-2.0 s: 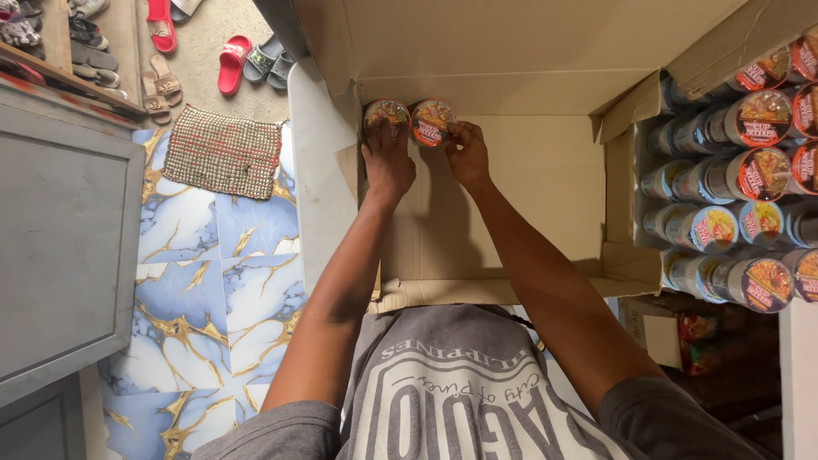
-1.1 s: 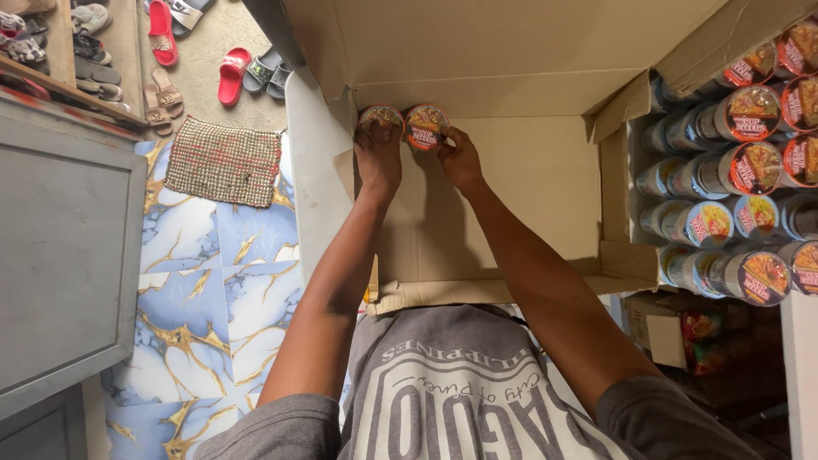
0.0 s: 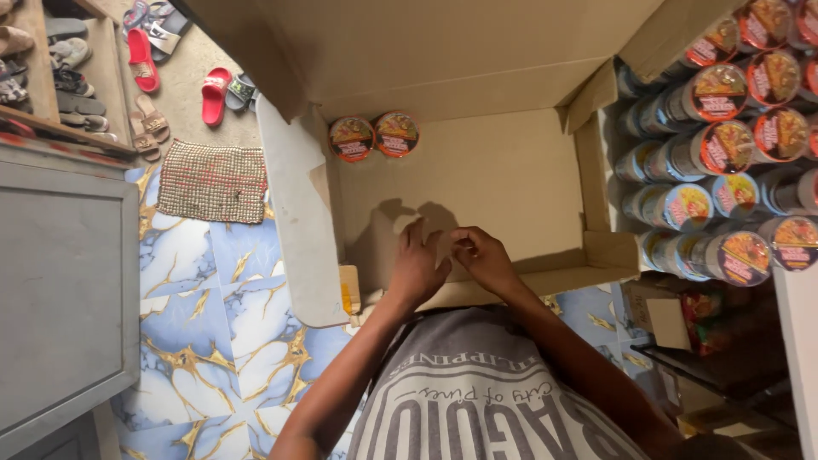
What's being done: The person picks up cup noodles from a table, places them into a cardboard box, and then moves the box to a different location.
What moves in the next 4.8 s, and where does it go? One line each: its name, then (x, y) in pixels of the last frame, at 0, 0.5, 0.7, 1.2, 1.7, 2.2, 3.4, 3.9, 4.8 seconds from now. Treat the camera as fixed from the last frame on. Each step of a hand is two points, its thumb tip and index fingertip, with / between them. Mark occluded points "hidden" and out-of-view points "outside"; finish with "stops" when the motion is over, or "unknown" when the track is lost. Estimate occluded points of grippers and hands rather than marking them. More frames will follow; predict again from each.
red-lidded noodle cup: (727, 147) (727, 147) (727, 147) (745, 161) (749, 170) (773, 181) (553, 210) (460, 204) (436, 153)
red-lidded noodle cup: (810, 190) (810, 190) (810, 190) (810, 190) (805, 205) outside (600, 208) (500, 199) (475, 160)
left hand: (448, 261)/(441, 229) (570, 251)/(570, 214) (655, 244)/(666, 200) (730, 198)/(749, 158) (739, 204)/(746, 173) (760, 217)/(764, 186) (570, 239)/(516, 199) (472, 223)/(432, 203) (443, 176)/(447, 160)
right hand: (455, 249)/(454, 234) (585, 244)/(586, 223) (675, 245)/(684, 224) outside outside outside (599, 246)/(617, 212) (496, 225)/(503, 201) (474, 186)/(474, 158)

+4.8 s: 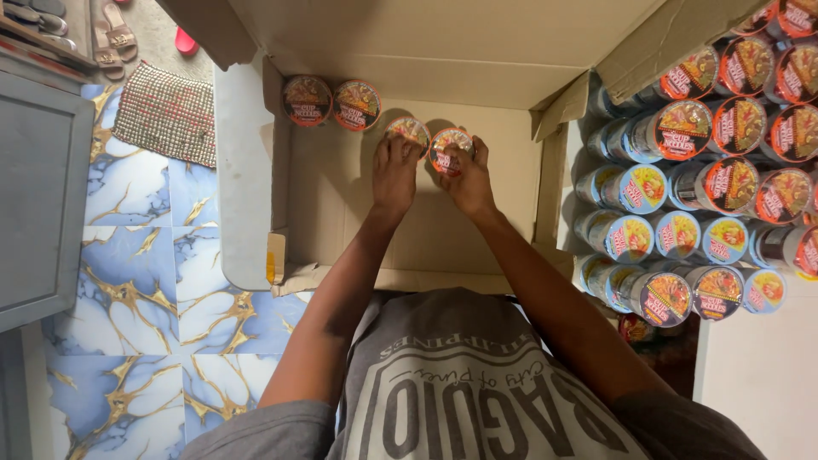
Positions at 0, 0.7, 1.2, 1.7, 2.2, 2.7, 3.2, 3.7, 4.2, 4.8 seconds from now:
red-lidded noodle cup: (406, 138) (405, 114) (404, 112) (411, 109) (410, 110) (410, 109) (403, 119) stops
red-lidded noodle cup: (451, 149) (451, 125) (454, 115) (458, 114) (460, 112) (459, 111) (450, 121) stops
left hand: (413, 162)/(420, 146) (411, 138)/(418, 120) (413, 141)/(419, 120) (414, 148)/(420, 118) (413, 153)/(420, 119) (413, 152)/(420, 117) (435, 194)/(440, 168) (444, 240)/(442, 218) (495, 250)/(497, 224) (658, 272)/(681, 244)
right hand: (445, 176)/(449, 148) (444, 151)/(450, 122) (445, 144)/(453, 113) (448, 142)/(458, 111) (455, 139)/(463, 115) (454, 139)/(463, 109) (465, 169)/(480, 137) (460, 241)/(469, 214) (525, 251)/(538, 223) (727, 304)/(760, 283)

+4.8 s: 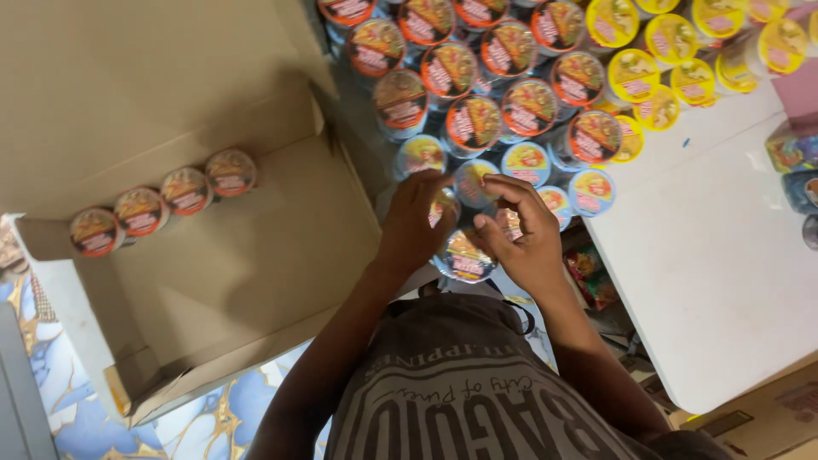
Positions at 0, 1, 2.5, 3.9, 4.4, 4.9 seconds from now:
red-lidded noodle cup: (473, 124) (469, 128) (255, 200) (252, 184) stops
red-lidded noodle cup: (594, 137) (587, 134) (281, 163) (286, 158) (289, 155) (293, 152)
open cardboard box: (220, 262) (220, 262) (220, 262) (220, 262) (199, 273) (214, 267)
left hand: (450, 210)/(447, 177) (465, 160)/(455, 145) (278, 223)/(260, 219) (102, 160)/(45, 153) (62, 92)/outside (99, 109)/(19, 78)
right hand: (478, 215)/(488, 183) (560, 159)/(588, 137) (294, 192)/(292, 172) (301, 184)/(293, 162) (302, 183)/(295, 159) (281, 202)/(267, 177)

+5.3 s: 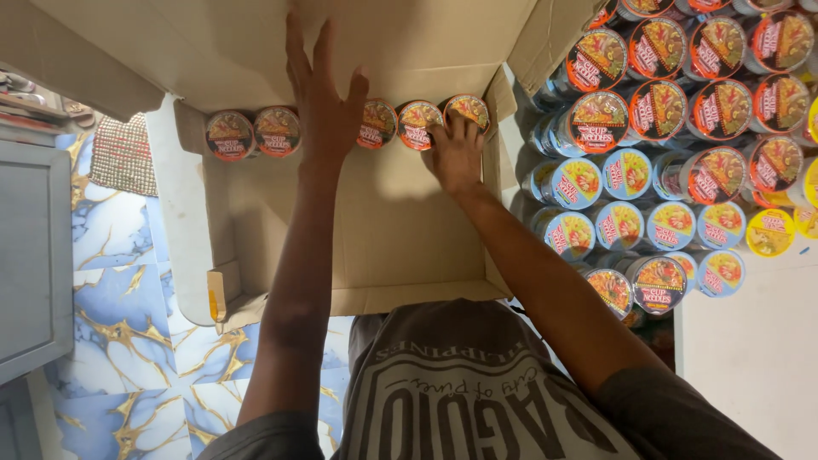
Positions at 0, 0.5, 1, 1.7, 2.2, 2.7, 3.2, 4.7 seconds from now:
red-lidded noodle cup: (373, 124) (368, 122) (362, 137) (362, 137) (362, 137) (365, 136) (362, 136) (368, 133)
red-lidded noodle cup: (465, 118) (462, 119) (455, 126) (452, 141) (463, 126) stops
left hand: (363, 70)/(329, 19) (374, 144)/(374, 113) (373, 222)/(356, 183) (376, 305)/(366, 292) (417, 182)/(409, 145) (417, 159)/(422, 126) (391, 160)/(385, 120) (380, 171)/(374, 124)
right hand: (429, 149)/(430, 125) (438, 152)/(441, 115) (430, 158)/(440, 114) (406, 46)/outside (452, 145)/(459, 108) (458, 147)/(450, 122) (425, 157)/(424, 119) (423, 173)/(425, 129)

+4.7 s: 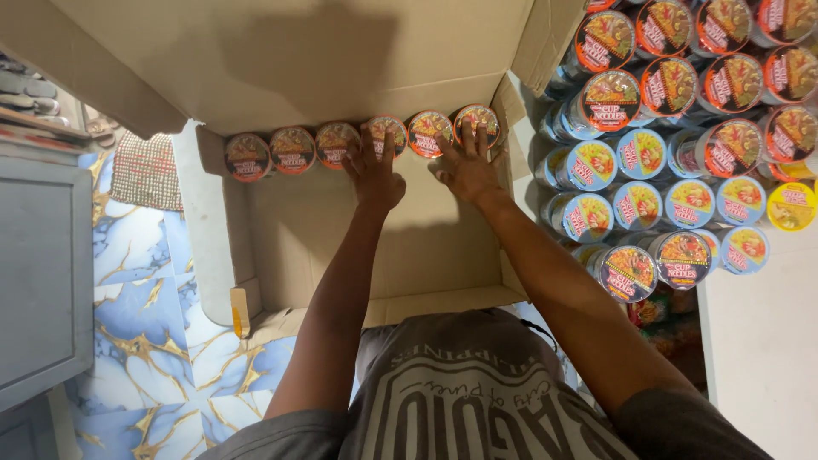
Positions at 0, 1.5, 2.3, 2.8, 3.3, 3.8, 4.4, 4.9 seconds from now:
red-lidded noodle cup: (476, 128) (493, 128) stops
red-lidded noodle cup: (732, 148) (732, 148) (749, 146) (707, 168) (719, 199) (699, 264) (545, 260) (396, 232)
red-lidded noodle cup: (790, 134) (790, 134) outside (780, 135) outside (794, 258) (643, 253) (466, 223)
left hand: (394, 177)/(388, 131) (745, 217)/(797, 149) (735, 183)/(748, 149) (701, 205)/(701, 170) (705, 238)/(716, 199) (690, 297)/(681, 238) (557, 294)/(528, 241) (423, 267)/(383, 214)
right hand: (437, 178)/(438, 135) (760, 219)/(780, 190) (743, 174)/(785, 135) (721, 162)/(757, 141) (804, 206)/outside (731, 292)/(753, 256) (608, 288)/(618, 252) (466, 264)/(466, 229)

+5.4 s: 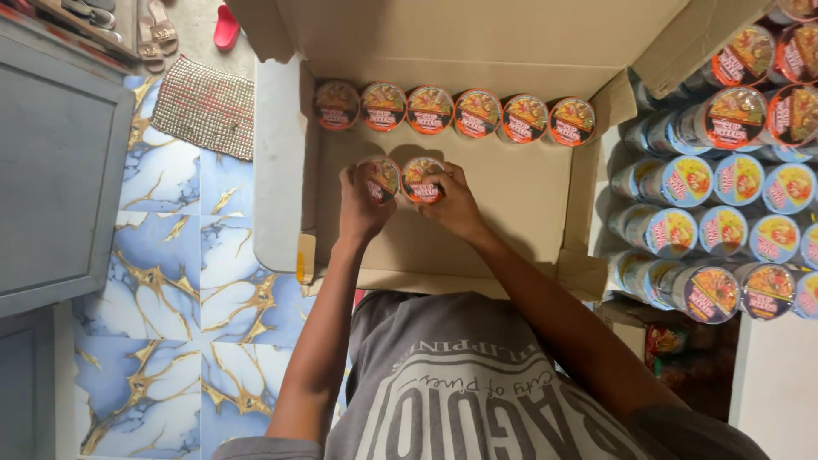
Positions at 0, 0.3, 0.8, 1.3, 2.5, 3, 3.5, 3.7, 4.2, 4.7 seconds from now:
red-lidded noodle cup: (377, 179) (365, 170) (361, 165) (361, 166) (360, 169) (357, 170) (340, 158) stops
red-lidded noodle cup: (423, 180) (416, 175) (408, 165) (409, 168) (405, 171) (401, 170) (388, 156) stops
left hand: (392, 201)/(370, 164) (384, 192)/(368, 161) (383, 183)/(360, 156) (381, 187)/(359, 156) (372, 194)/(362, 154) (378, 193)/(358, 154) (418, 227)/(410, 198) (455, 230)/(452, 201) (586, 214)/(582, 162) (695, 126)/(704, 80)
right hand: (420, 209)/(426, 181) (410, 198)/(419, 171) (403, 190)/(410, 161) (403, 193)/(409, 165) (412, 182)/(414, 164) (411, 183)/(416, 162) (453, 226)/(457, 210) (478, 232)/(482, 214) (616, 220)/(629, 199) (775, 198)/(803, 173)

